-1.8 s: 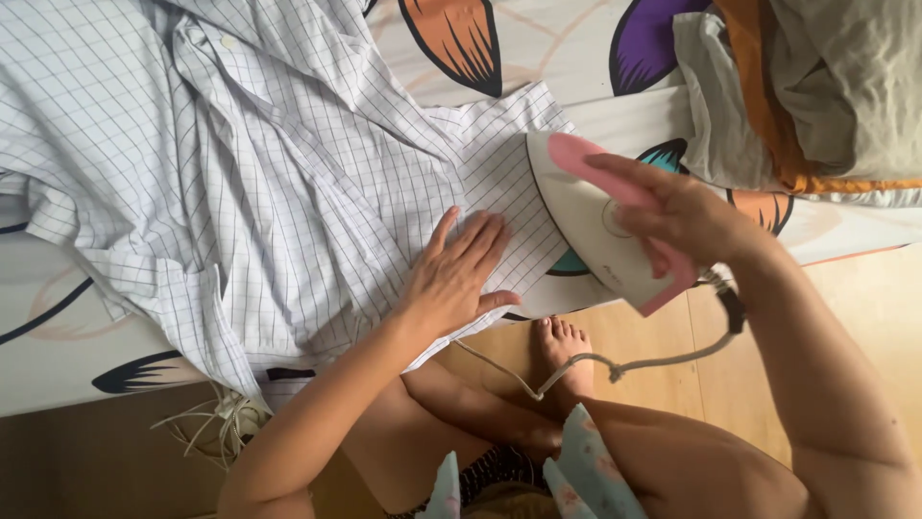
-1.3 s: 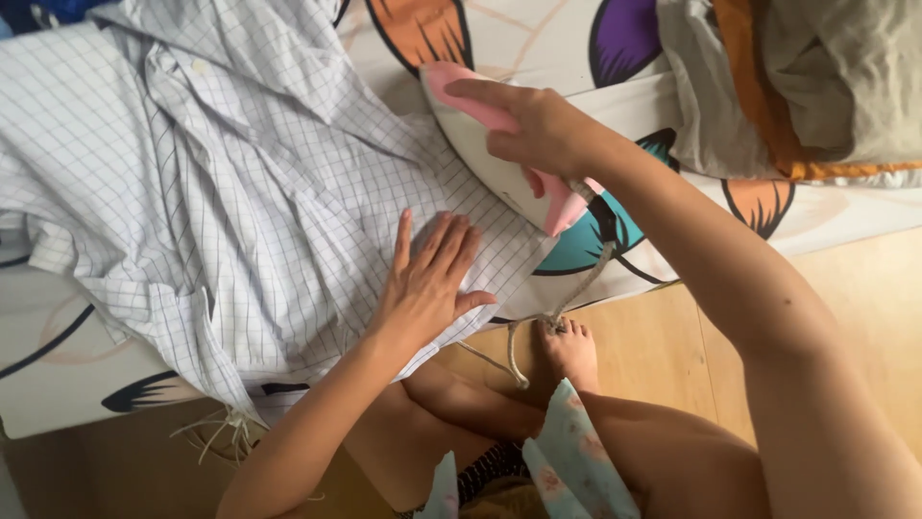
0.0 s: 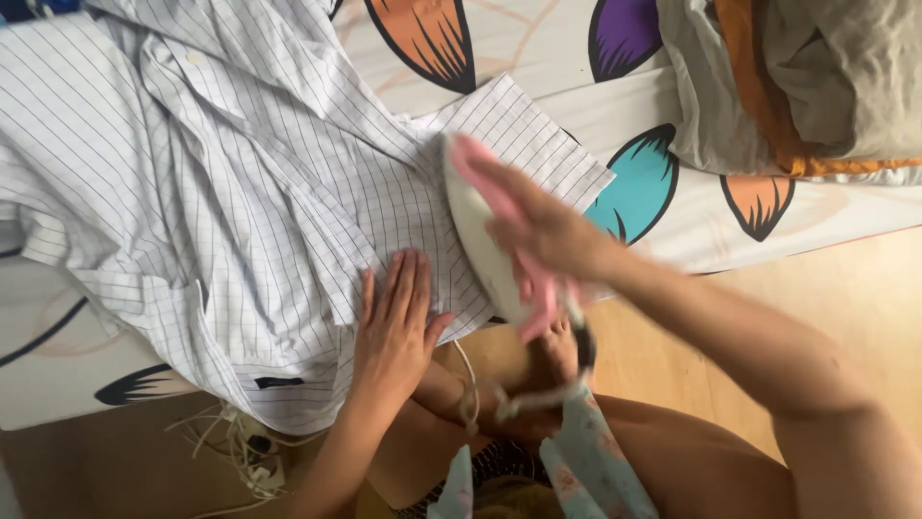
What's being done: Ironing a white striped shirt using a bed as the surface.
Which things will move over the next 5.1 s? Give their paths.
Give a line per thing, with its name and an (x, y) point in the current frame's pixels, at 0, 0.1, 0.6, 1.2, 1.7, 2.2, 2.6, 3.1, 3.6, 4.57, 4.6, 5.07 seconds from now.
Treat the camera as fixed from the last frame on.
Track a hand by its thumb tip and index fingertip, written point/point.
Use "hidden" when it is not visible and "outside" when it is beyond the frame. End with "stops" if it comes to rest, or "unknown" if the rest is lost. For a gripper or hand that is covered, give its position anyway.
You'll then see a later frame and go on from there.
pink and white iron: (501, 234) (493, 281) (425, 302) (425, 298) (389, 339) hidden (569, 151) hidden (500, 197) (428, 215) (426, 219) (558, 371)
left hand: (455, 317)/(424, 260) (444, 318)/(416, 264) (434, 320)/(414, 272) (430, 323)/(409, 273) (430, 309)/(403, 259) (551, 342)/(506, 272) (550, 345)/(510, 271) (535, 357)/(512, 282) (494, 360)/(461, 300) (454, 325)/(412, 277) (455, 325)/(413, 277) (527, 322)/(483, 265)
right hand: (493, 225)/(466, 154) (500, 279)/(487, 213) (484, 262)/(478, 194) (478, 270)/(465, 202) (477, 243)/(457, 180) (612, 225)/(583, 168) (524, 149)/(476, 87) (629, 185)/(588, 133) (472, 189)/(456, 124) (442, 165)/(434, 100) (441, 163)/(433, 97) (524, 212)/(496, 152)

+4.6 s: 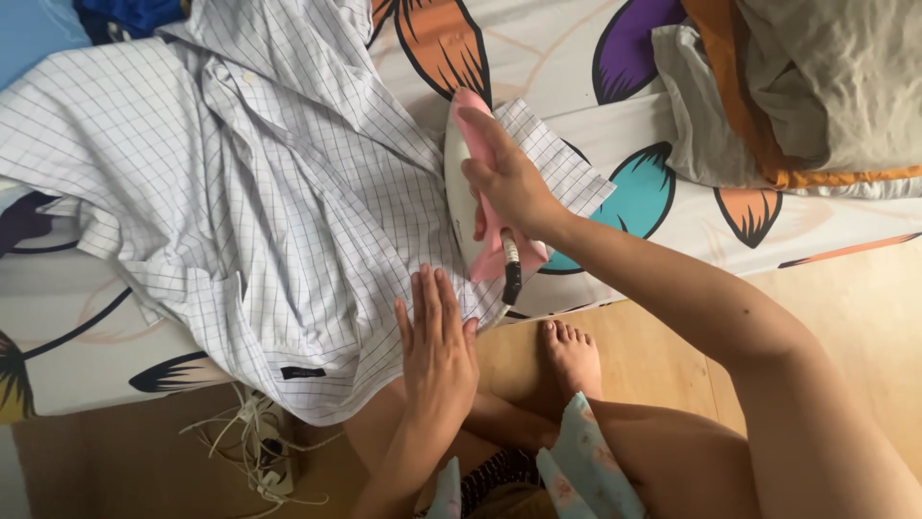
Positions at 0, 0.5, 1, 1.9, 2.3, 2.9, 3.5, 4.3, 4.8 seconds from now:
pink and white iron: (487, 187) (603, 243) (748, 116) (692, 199) (692, 199) (692, 199) (692, 199) (593, 254) (430, 340)
white striped shirt: (281, 199) (281, 199) (281, 199) (316, 177) (217, 46) (322, 155) (325, 158) (310, 169) (304, 186)
left hand: (474, 320)/(438, 274) (541, 321)/(501, 267) (546, 334)/(528, 276) (370, 302)/(346, 285) (116, 122)/(55, 94) (479, 300)/(443, 243) (433, 282)/(442, 254) (398, 251)/(351, 228) (363, 247)/(350, 248)
right hand: (467, 171)/(461, 113) (542, 215)/(517, 162) (655, 170)/(630, 132) (559, 200)/(566, 221) outside (532, 216)/(529, 178) (514, 255)/(515, 209) (699, 222)/(672, 176) (529, 334)/(488, 281)

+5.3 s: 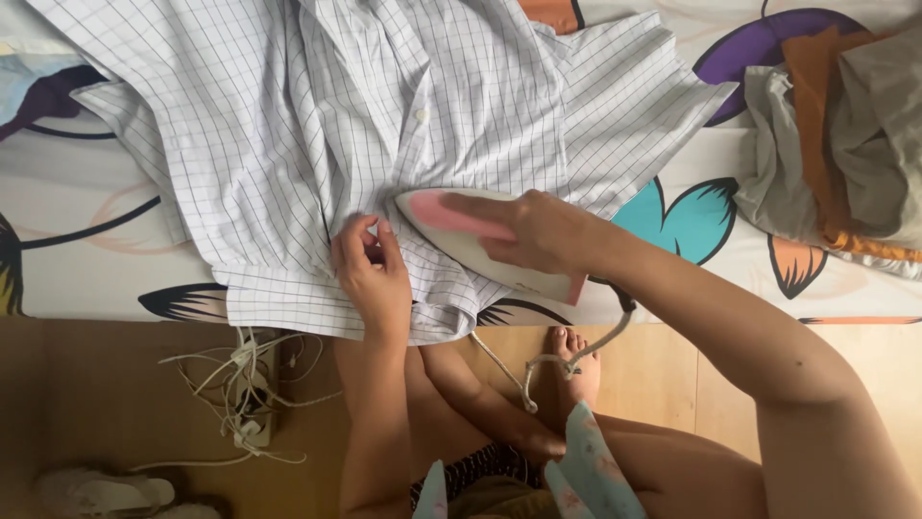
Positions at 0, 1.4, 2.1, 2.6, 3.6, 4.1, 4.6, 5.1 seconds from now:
pink and white iron: (493, 241) (551, 240) (618, 288) (649, 236) (610, 298) (526, 245) (630, 222) (558, 301)
white striped shirt: (367, 137) (367, 137) (367, 137) (367, 137) (367, 137) (367, 137) (380, 140) (389, 143)
left hand: (385, 223)/(375, 217) (452, 276)/(452, 238) (438, 278)/(448, 238) (546, 303)/(523, 243) (463, 287)/(431, 241) (451, 282)/(414, 245) (462, 326)/(427, 290) (478, 357)/(460, 323)
right hand: (485, 252)/(446, 196) (543, 229)/(516, 166) (586, 288)/(567, 226) (616, 228)/(624, 162) (576, 303)/(558, 233) (496, 249)/(474, 182) (615, 217)/(622, 170) (539, 321)/(528, 287)

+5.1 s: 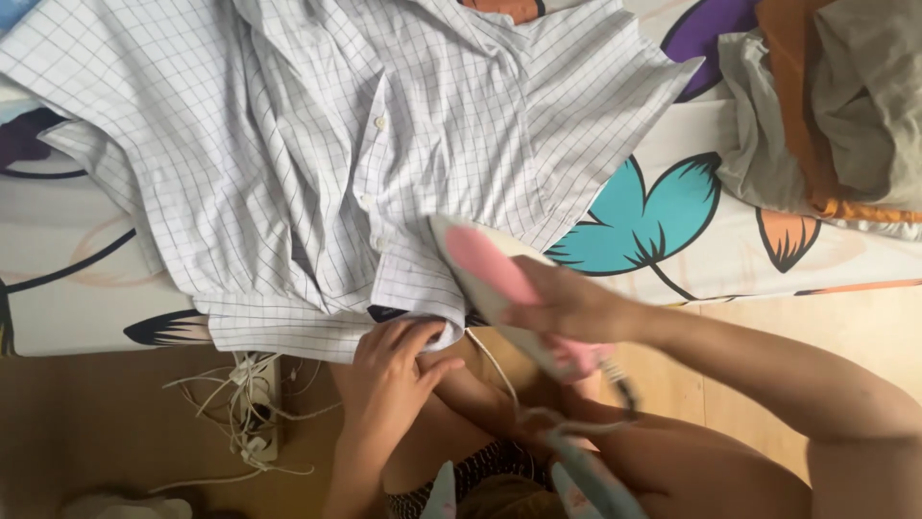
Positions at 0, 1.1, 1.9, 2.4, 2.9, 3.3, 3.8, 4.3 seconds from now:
pink and white iron: (511, 296) (761, 146) (751, 165) stops
white striped shirt: (339, 151) (350, 130) (322, 173) (344, 185) outside (387, 70) (387, 110) (362, 93)
left hand: (452, 357)/(431, 325) (497, 275)/(446, 220) (393, 289)/(415, 241) (245, 145)/(231, 12) unknown
right hand: (504, 315)/(495, 281) (672, 161)/(730, 114) (612, 133)/(618, 61) outside outside (572, 251)/(550, 234) (515, 62)/(560, 1) outside

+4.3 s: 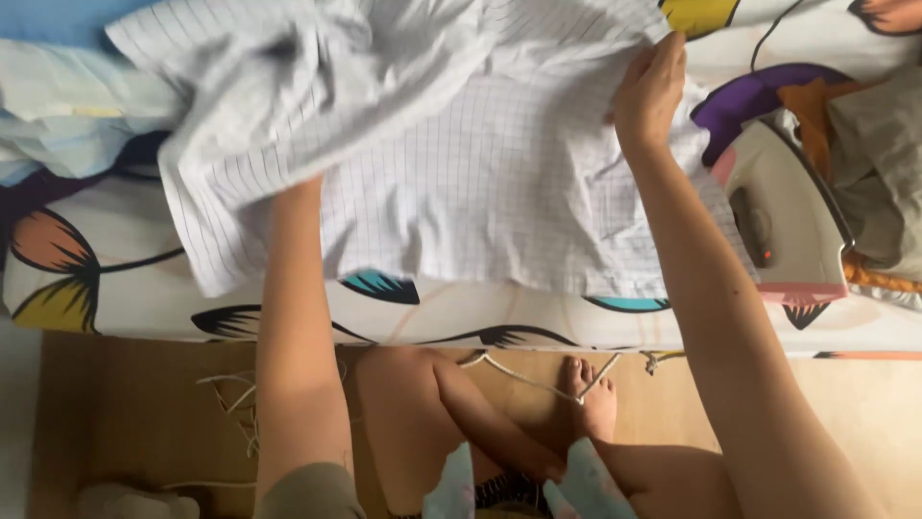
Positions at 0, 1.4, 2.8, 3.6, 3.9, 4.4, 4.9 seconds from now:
pink and white iron: (778, 216) (765, 211) (450, 201) (553, 231) (453, 179) (547, 203) (462, 176)
white striped shirt: (439, 144) (476, 174) (441, 157) (443, 171) (466, 178) (455, 178) (455, 178)
left hand: (377, 167)/(372, 155) (536, 338)/(553, 296) (344, 164)/(363, 108) (371, 115)/(380, 73) (356, 137)/(366, 106) (360, 188)/(332, 155) (347, 191)/(332, 176)
right hand: (638, 64)/(640, 65) (713, 248)/(711, 224) (427, 189)/(459, 171) (536, 210)/(564, 199) (443, 161)/(461, 147) (531, 182)/(557, 173) (439, 154)/(459, 137)

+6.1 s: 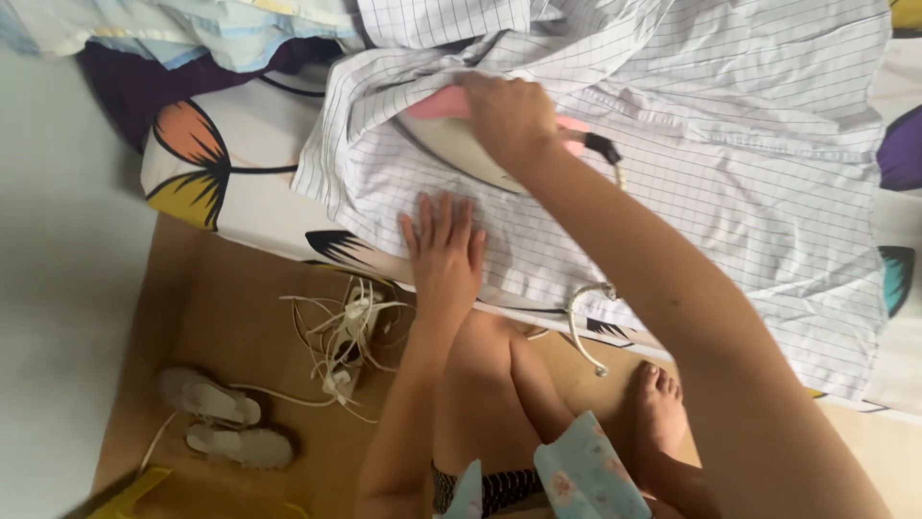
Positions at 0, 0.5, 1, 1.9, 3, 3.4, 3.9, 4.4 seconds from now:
pink and white iron: (483, 137) (670, 172) (494, 174) (602, 229) (463, 244) (420, 242) (622, 187) (496, 173)
white striped shirt: (605, 159) (605, 159) (605, 159) (603, 134) (558, 160) (558, 160) (558, 160) (601, 127)
left hand: (479, 233)/(463, 201) (463, 224)/(446, 196) (403, 231)/(355, 205) (351, 167)/(345, 173) (292, 207)/(287, 165) (248, 260)/(256, 216) (438, 134)/(430, 113) (384, 81)/(380, 68)
right hand: (481, 109)/(482, 94) (681, 155)/(696, 140) (483, 155)/(510, 140) (599, 210)/(618, 195) (472, 235)/(479, 219) (426, 216)/(424, 208) (633, 161)/(647, 151) (500, 153)/(511, 139)

